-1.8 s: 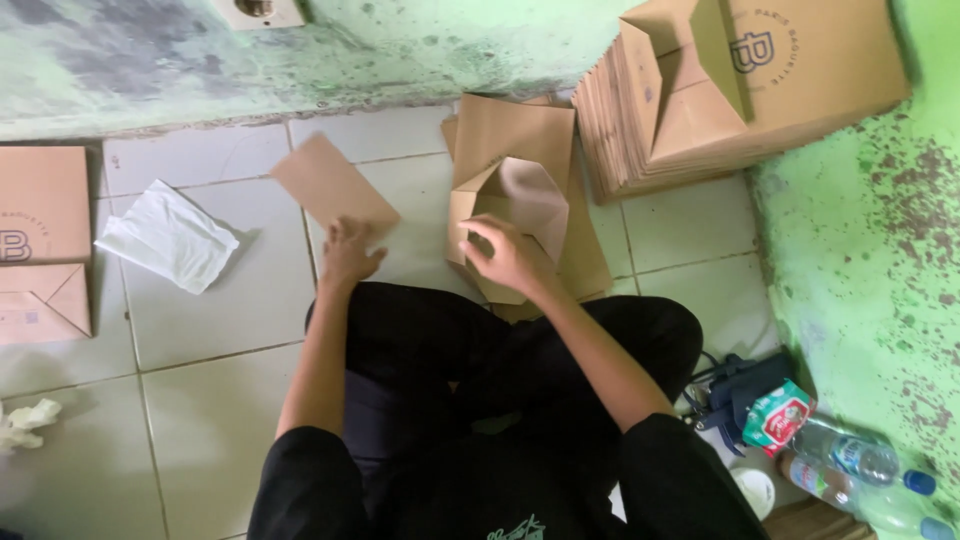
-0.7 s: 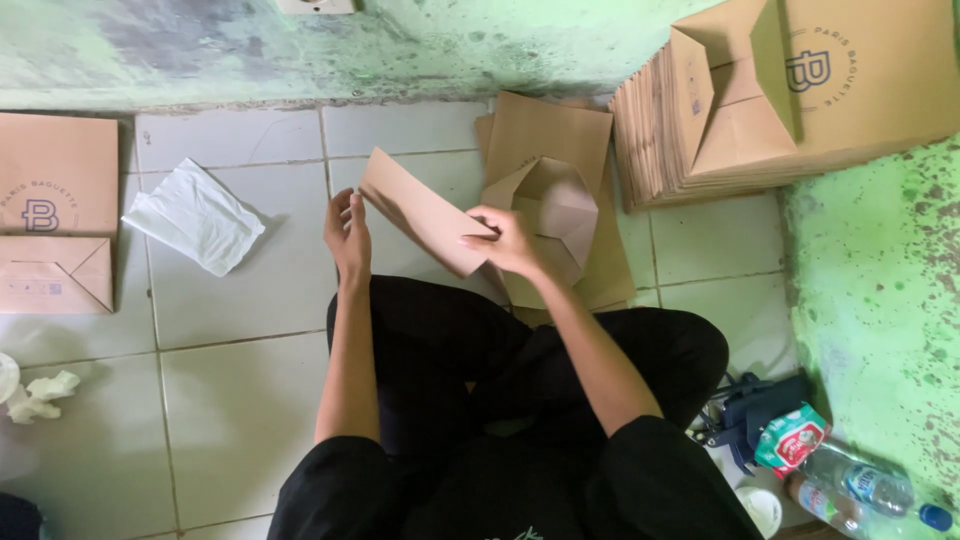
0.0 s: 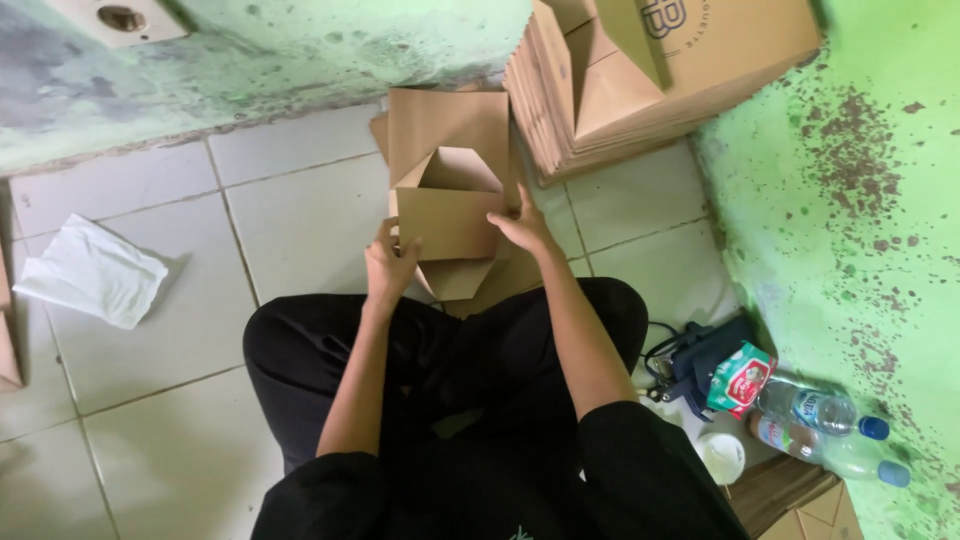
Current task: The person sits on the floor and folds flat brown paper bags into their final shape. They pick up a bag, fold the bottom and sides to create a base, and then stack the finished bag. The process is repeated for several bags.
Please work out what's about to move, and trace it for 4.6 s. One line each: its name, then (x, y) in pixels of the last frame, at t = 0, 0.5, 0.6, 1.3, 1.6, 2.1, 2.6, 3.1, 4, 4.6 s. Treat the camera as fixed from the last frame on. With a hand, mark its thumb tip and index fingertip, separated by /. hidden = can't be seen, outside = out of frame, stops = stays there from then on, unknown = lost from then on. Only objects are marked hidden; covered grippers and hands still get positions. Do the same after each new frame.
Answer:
rectangular brown cardboard insert: (449, 224) (467, 219) (460, 221) (448, 219) (452, 219) (456, 244) (456, 244) (456, 244) hidden hidden
left hand: (414, 241)/(400, 221) (469, 233)/(427, 222) (460, 235)/(423, 220) (412, 211)/(420, 198) (402, 212)/(406, 207) (420, 226)/(424, 214) (428, 225)/(427, 214) (424, 206)/(416, 201) (449, 258)/(442, 232) (428, 268)/(440, 242)
right hand: (485, 215)/(521, 184) (498, 204)/(511, 185) (492, 207)/(507, 188) (486, 203)/(487, 193) (486, 205)/(477, 164) (483, 235)/(475, 214) (469, 221)/(470, 192) (500, 196)/(503, 202) (469, 247)/(479, 216) (488, 302)/(473, 249)

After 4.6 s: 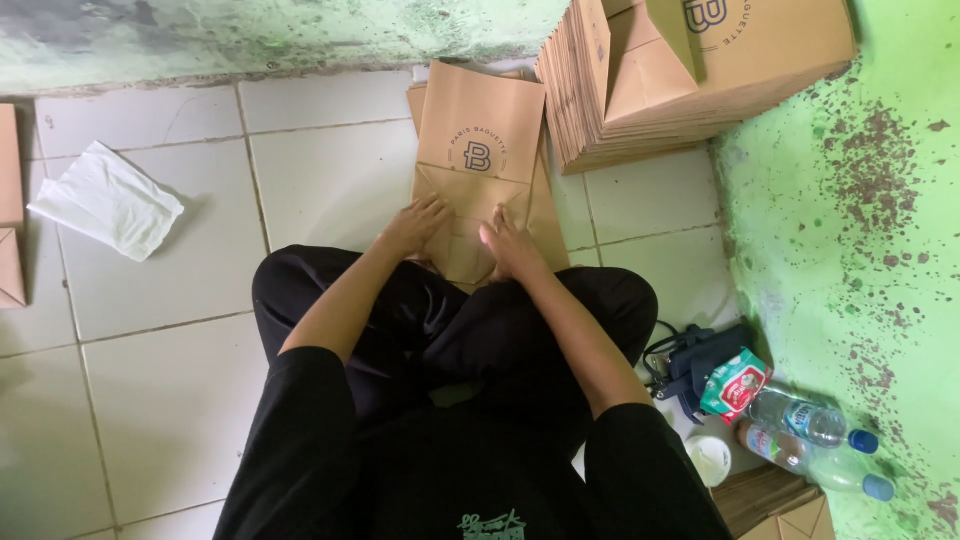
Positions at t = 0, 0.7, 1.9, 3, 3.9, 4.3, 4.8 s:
left hand: (435, 245)/(450, 220) (444, 225)/(442, 212) (427, 229)/(446, 215) (428, 219)/(429, 218) (419, 224)/(428, 203) (437, 227)/(455, 209) (463, 272)/(474, 213)
right hand: (491, 285)/(482, 231) (505, 231)/(504, 211) (518, 248)/(518, 226) (427, 225)/(437, 216) (447, 199)/(458, 197) (458, 195)/(460, 200) (491, 236)/(480, 212)

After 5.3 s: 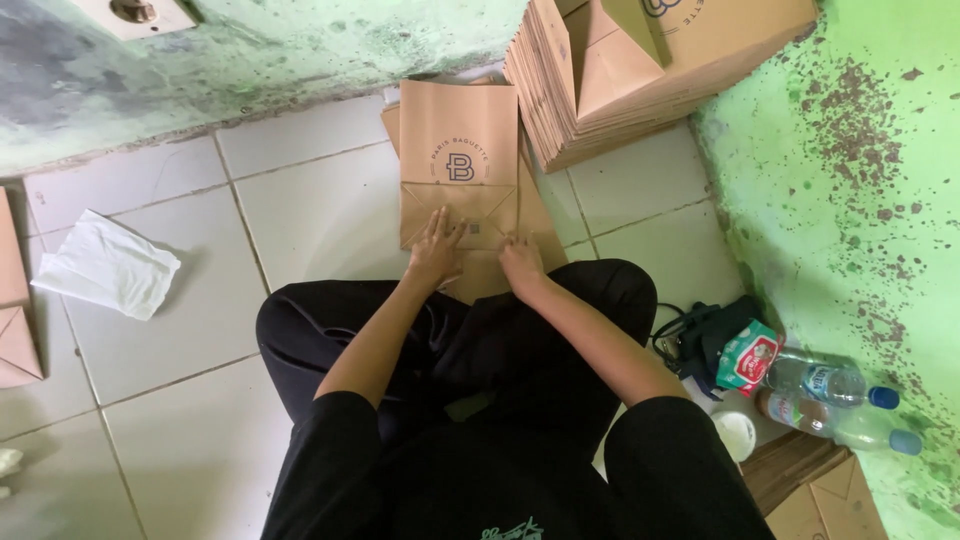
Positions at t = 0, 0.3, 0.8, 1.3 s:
left hand: (459, 269)/(464, 221) (466, 267)/(462, 220) (443, 240)/(452, 217) (427, 242)/(391, 217)
right hand: (520, 258)/(509, 254) (494, 235)/(497, 243) (516, 251)/(516, 257) (479, 222)/(528, 200)

